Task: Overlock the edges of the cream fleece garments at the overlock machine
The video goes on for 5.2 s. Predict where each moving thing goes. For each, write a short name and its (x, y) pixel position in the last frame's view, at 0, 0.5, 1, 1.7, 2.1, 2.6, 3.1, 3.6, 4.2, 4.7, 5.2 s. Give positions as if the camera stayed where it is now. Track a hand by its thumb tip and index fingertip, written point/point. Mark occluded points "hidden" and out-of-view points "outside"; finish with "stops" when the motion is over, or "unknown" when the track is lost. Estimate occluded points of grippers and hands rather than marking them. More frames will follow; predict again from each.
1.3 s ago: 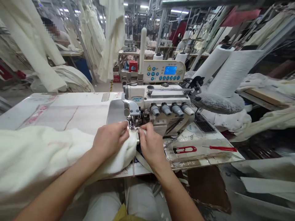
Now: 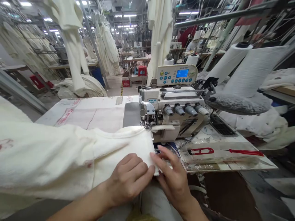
cream fleece garment: (69, 160) (68, 156) (63, 149) (43, 151) (45, 153) (36, 147) hidden hidden hidden hidden hidden
cream fleece garment: hidden hidden hidden hidden hidden hidden outside outside (33, 161) (68, 151) (68, 154)
left hand: (150, 172)/(153, 170) (141, 127)/(138, 129) (136, 115)/(134, 115) (115, 134)/(112, 131) (156, 159)/(153, 150) unknown
right hand: (160, 167)/(153, 159) (162, 159)/(153, 157) (155, 138)/(152, 137) (145, 151)/(142, 149) (165, 140)/(158, 145) unknown

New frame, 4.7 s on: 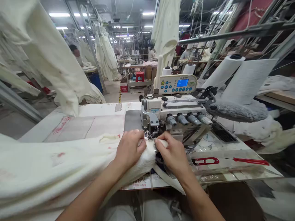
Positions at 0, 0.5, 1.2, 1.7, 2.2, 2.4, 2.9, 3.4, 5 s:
cream fleece garment: (65, 169) (65, 173) (69, 175) (70, 177) (69, 178) (68, 178) (77, 173) (59, 164) hidden
left hand: (143, 139)/(142, 143) (142, 136)/(142, 140) (142, 135)/(140, 138) (151, 168)/(154, 164) (150, 172)/(155, 169) (151, 172)/(156, 170) (130, 153)/(145, 142) (134, 129)/(142, 123) unknown
right hand: (157, 140)/(159, 144) (167, 148)/(170, 142) (154, 160)/(153, 166) (153, 170)/(151, 172) (157, 175)/(151, 175) (164, 172)/(156, 164) (161, 154)/(155, 151) (159, 157)/(154, 152) unknown

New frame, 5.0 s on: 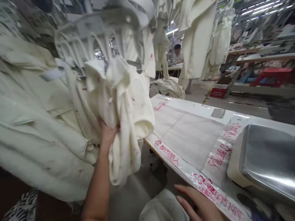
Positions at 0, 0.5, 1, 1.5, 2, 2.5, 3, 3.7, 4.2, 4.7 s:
cream fleece garment: (118, 114) (136, 121) (169, 140) (175, 142) (187, 142) (191, 146) (203, 152) (200, 149) (199, 146) (162, 132)
left hand: (116, 123)/(106, 118) (146, 133)/(126, 112) (197, 109)/(201, 107) outside outside outside outside outside (280, 179)/outside (209, 148)/(223, 143)

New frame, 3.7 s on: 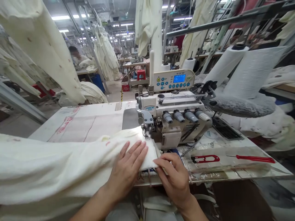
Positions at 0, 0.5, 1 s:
cream fleece garment: (69, 166) (72, 161) (35, 172)
left hand: (138, 162)/(148, 151) (131, 139)/(141, 130) (103, 144)/(112, 132)
right hand: (160, 163)/(155, 161) (155, 144)/(152, 142) (141, 164)/(137, 163)

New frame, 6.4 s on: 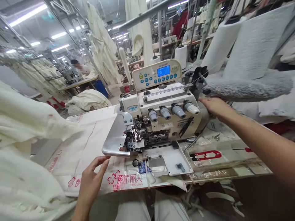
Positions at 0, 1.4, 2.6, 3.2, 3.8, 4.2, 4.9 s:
black tweezers: (185, 126) (185, 126) (186, 127) (241, 101) (169, 144) (151, 142) (173, 158)
left hand: (108, 160)/(107, 158) (112, 158)/(113, 158) (113, 157)/(114, 156) (115, 157)/(117, 156) (115, 157)/(117, 156) (115, 157)/(116, 156) (137, 178)/(140, 169)
right hand: (196, 98)/(199, 108) (206, 102)/(206, 113) (184, 135)/(189, 138) (215, 112)/(223, 122) (160, 142)/(157, 141) (151, 144)/(149, 143) (163, 153)/(161, 157)

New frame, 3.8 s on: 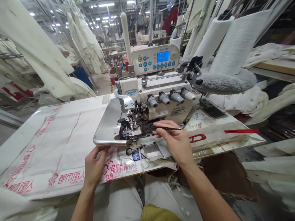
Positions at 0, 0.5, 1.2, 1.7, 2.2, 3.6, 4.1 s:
black tweezers: (167, 128) (146, 130) (171, 141) (149, 127) (146, 125) (174, 165) (184, 172)
left hand: (108, 147)/(109, 147) (108, 147)/(108, 146) (136, 163)/(140, 154) (146, 161)/(148, 165) (143, 159)/(145, 163) (152, 152)/(152, 158) (165, 164)/(152, 146)
right hand: (159, 127)/(155, 126) (146, 131)/(144, 131) (161, 137)/(160, 141) (148, 127)/(144, 125) (146, 125)/(143, 125) (157, 163)/(160, 177) (163, 171)/(156, 170)

